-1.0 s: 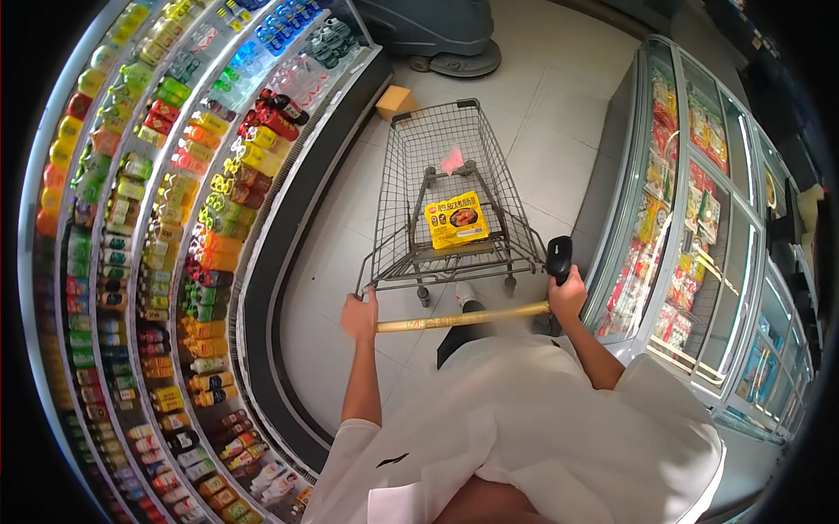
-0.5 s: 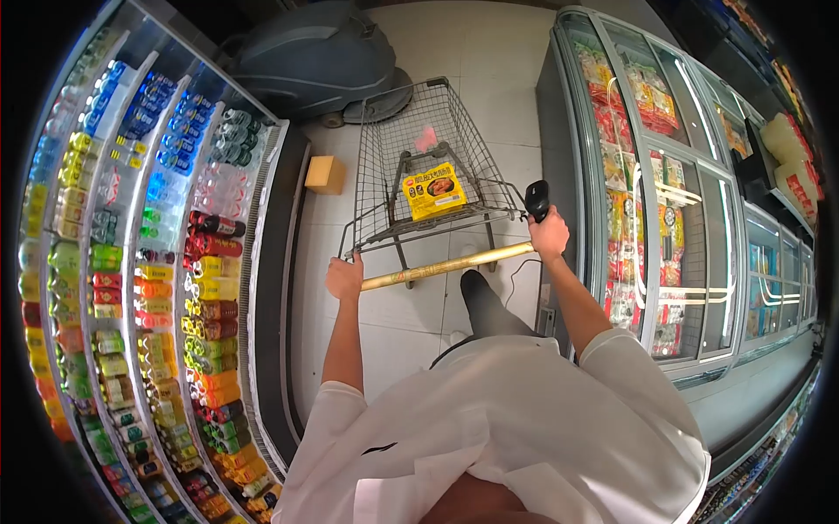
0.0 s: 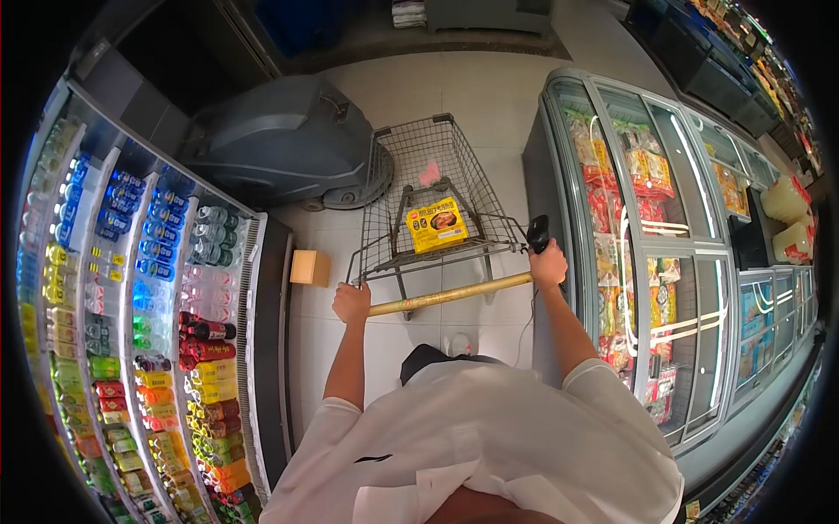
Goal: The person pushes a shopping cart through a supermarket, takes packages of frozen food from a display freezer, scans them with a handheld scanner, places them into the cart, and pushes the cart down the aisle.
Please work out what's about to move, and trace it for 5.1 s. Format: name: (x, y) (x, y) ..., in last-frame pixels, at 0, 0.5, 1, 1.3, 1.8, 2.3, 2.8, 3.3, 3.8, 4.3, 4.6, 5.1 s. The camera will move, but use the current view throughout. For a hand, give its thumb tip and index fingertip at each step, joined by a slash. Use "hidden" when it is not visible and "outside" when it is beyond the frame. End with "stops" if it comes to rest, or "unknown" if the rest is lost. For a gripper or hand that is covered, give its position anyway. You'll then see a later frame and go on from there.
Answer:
wire shopping cart: (430, 212) (445, 100) (465, 43) (477, 25) (499, 14) (535, 12) (571, 13) (599, 15) (624, 19) (648, 29) (660, 33) (671, 38)
black handheld barcode scanner: (539, 233) (530, 131) (529, 72) (533, 49) (539, 36) (560, 37) (590, 38) (620, 42) (644, 48) (662, 53) (674, 57) (685, 60)
left hand: (365, 285)/(349, 292) (381, 144)/(368, 146) (408, 68)/(396, 68) (425, 45)/(413, 46) (448, 23)/(438, 24) (487, 8)/(478, 7) (528, 1)/outside (563, 2)/outside (594, 5)/(587, 1) (620, 15)/(615, 11) (635, 19)/(630, 15) (649, 26)/(646, 21)
right hand: (533, 251)/(548, 247) (523, 139)/(537, 140) (523, 77)/(533, 79) (526, 53)/(534, 55) (533, 38)/(541, 40) (554, 39)/(559, 40) (585, 38)/(590, 40) (611, 40)/(615, 43) (632, 42)/(636, 44) (658, 51)/(661, 54) (670, 55)/(673, 58) (681, 58)/(684, 61)

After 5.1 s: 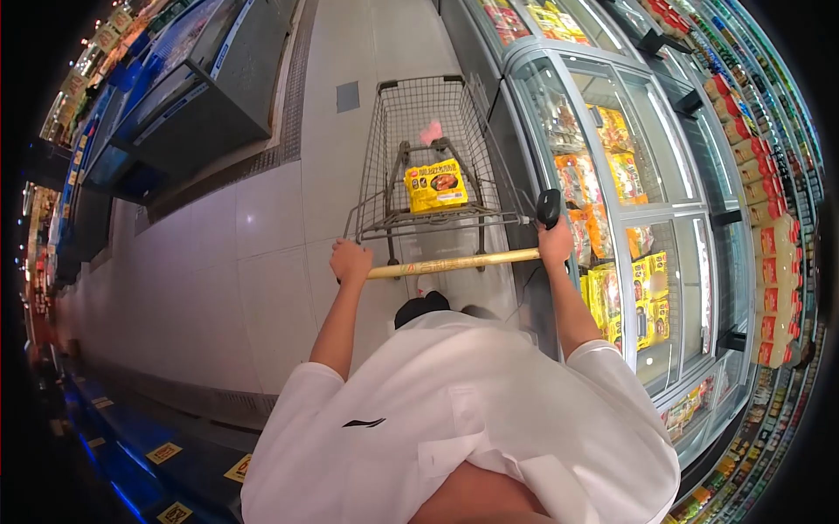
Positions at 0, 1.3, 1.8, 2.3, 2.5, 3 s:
wire shopping cart: (431, 173) (422, 6) outside outside outside outside
black handheld barcode scanner: (549, 207) (495, 17) outside outside outside outside
left hand: (365, 249)/(343, 245) (373, 47)/(356, 48) (361, 6)/(351, 6) outside outside outside
right hand: (541, 224)/(556, 222) (488, 24)/(501, 24) outside outside outside outside

